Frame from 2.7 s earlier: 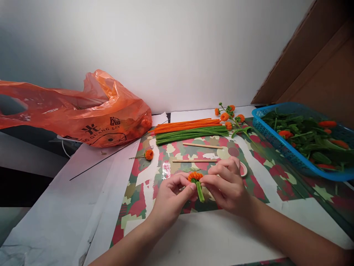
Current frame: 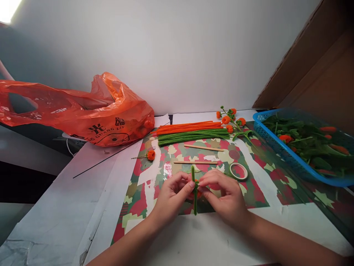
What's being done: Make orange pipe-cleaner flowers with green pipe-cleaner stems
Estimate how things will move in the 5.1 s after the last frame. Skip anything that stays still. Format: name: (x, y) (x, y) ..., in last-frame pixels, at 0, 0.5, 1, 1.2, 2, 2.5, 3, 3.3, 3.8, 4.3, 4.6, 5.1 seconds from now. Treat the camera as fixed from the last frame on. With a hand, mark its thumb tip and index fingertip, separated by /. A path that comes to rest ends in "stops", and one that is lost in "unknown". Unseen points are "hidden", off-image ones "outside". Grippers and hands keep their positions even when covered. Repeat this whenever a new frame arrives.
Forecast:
left hand: (197, 181)/(194, 186) (196, 181)/(197, 190) (196, 182)/(196, 194) (198, 188)/(196, 198) (195, 177)/(191, 179) (195, 181)/(191, 180) (195, 182)/(199, 185) (196, 184)/(198, 182) (200, 187)/(201, 180) (200, 189)/(197, 179) (195, 185)/(194, 190) (192, 187)/(190, 195)
right hand: (202, 186)/(200, 189) (203, 186)/(198, 190) (202, 188)/(199, 193) (200, 189)/(198, 176) (203, 188)/(200, 187) (201, 194)/(198, 190) (201, 191)/(201, 193) (201, 187)/(203, 183) (204, 183)/(204, 185) (207, 183)/(198, 187) (207, 184)/(198, 189) (199, 180)/(205, 180)

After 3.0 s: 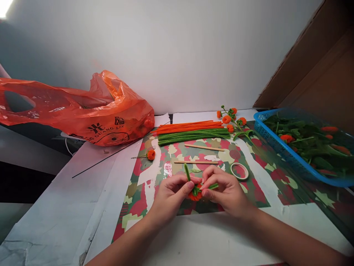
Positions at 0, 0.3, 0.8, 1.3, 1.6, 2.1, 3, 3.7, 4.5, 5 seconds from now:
orange pipe-cleaner flower with green stem: (196, 191) (197, 189) (197, 185) (194, 183) (197, 179) (196, 182) (195, 182) (196, 184) (198, 181) (197, 180)
left hand: (195, 182)/(199, 185) (196, 184)/(199, 182) (200, 187)/(202, 180) (201, 189)/(198, 179) (196, 185)/(195, 190) (192, 187)/(191, 196) (191, 186)/(192, 195) (200, 183)/(190, 190) (197, 190)/(196, 192) (195, 181)/(190, 189)
right hand: (202, 191)/(202, 193) (202, 188)/(204, 183) (204, 183)/(205, 185) (208, 183)/(199, 187) (208, 184)/(198, 189) (200, 180)/(206, 180) (204, 180)/(203, 187) (207, 184)/(200, 186) (201, 178)/(205, 188) (204, 178)/(205, 187)

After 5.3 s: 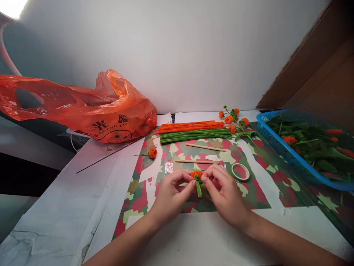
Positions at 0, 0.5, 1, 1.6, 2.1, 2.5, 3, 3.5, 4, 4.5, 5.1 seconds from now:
orange pipe-cleaner flower with green stem: (197, 180) (198, 185) (201, 184) (195, 188) (198, 183) (198, 181) (194, 174) (198, 180) (199, 179) (195, 175) (196, 174)
left hand: (196, 181)/(196, 188) (200, 184)/(195, 191) (200, 185)/(194, 191) (201, 182)/(195, 188) (194, 178)/(194, 185) (193, 181)/(195, 185) (194, 172)/(188, 170) (199, 180)/(198, 176) (197, 181)/(197, 176) (196, 177)/(194, 185) (195, 177)/(194, 183)
right hand: (203, 175)/(204, 185) (202, 181)/(199, 185) (203, 176)/(205, 185) (203, 187)/(202, 192) (205, 182)/(206, 193) (204, 178)/(208, 190) (201, 180)/(202, 180) (201, 178)/(204, 185) (201, 176)/(204, 184) (199, 177)/(198, 181) (201, 177)/(202, 177)

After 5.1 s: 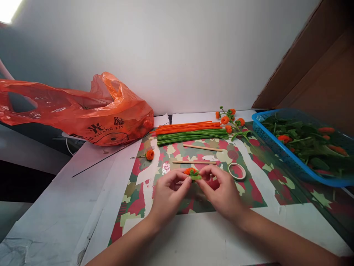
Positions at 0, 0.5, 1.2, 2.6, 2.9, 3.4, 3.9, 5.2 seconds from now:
orange pipe-cleaner flower with green stem: (193, 174) (197, 185) (195, 181) (192, 175) (191, 173) (194, 174) (195, 176) (193, 173)
left hand: (192, 178)/(191, 184) (199, 182)/(197, 190) (198, 180)/(195, 191) (191, 179)/(194, 185) stops
right hand: (198, 177)/(199, 178) (199, 188)/(197, 190) (200, 183)/(204, 196) (198, 180)/(196, 184) (197, 180)/(195, 184) (200, 179)/(200, 184) (200, 179)/(203, 182) (195, 179)/(199, 187)

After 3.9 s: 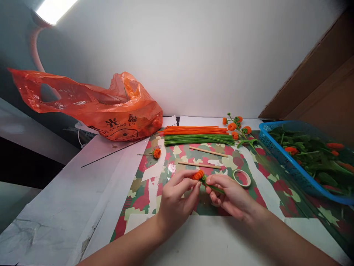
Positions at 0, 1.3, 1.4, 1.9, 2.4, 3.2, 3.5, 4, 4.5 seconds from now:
orange pipe-cleaner flower with green stem: (201, 177) (199, 175) (198, 175) (196, 174) (201, 177) (198, 188) (200, 190) (200, 184) (199, 181)
left hand: (196, 183)/(201, 187) (196, 181)/(200, 186) (195, 180)/(199, 184) (193, 178)/(197, 185) (195, 184)/(201, 190) (202, 194)/(201, 183) (203, 197)/(202, 188) (201, 182)/(199, 180) (200, 185)/(197, 188)
right hand: (206, 181)/(208, 184) (201, 181)/(203, 189) (202, 181)/(201, 182) (202, 180)/(197, 184) (203, 181)/(205, 182) (204, 188)/(204, 192) (202, 189)/(205, 192) (205, 181)/(203, 186) (205, 181)/(203, 187)

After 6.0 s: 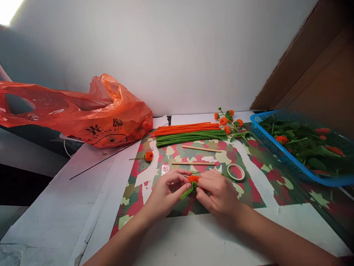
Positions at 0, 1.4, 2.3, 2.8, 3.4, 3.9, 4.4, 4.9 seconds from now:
left hand: (191, 183)/(190, 189) (195, 186)/(191, 191) (197, 184)/(193, 190) (190, 177)/(190, 181) (191, 178)/(185, 180) (193, 183)/(189, 177) stops
right hand: (200, 187)/(205, 198) (201, 184)/(211, 194) (200, 184)/(210, 195) (196, 184)/(197, 191) (198, 182)/(200, 191) (198, 184)/(197, 180) (196, 181)/(195, 185) (197, 181)/(195, 186)

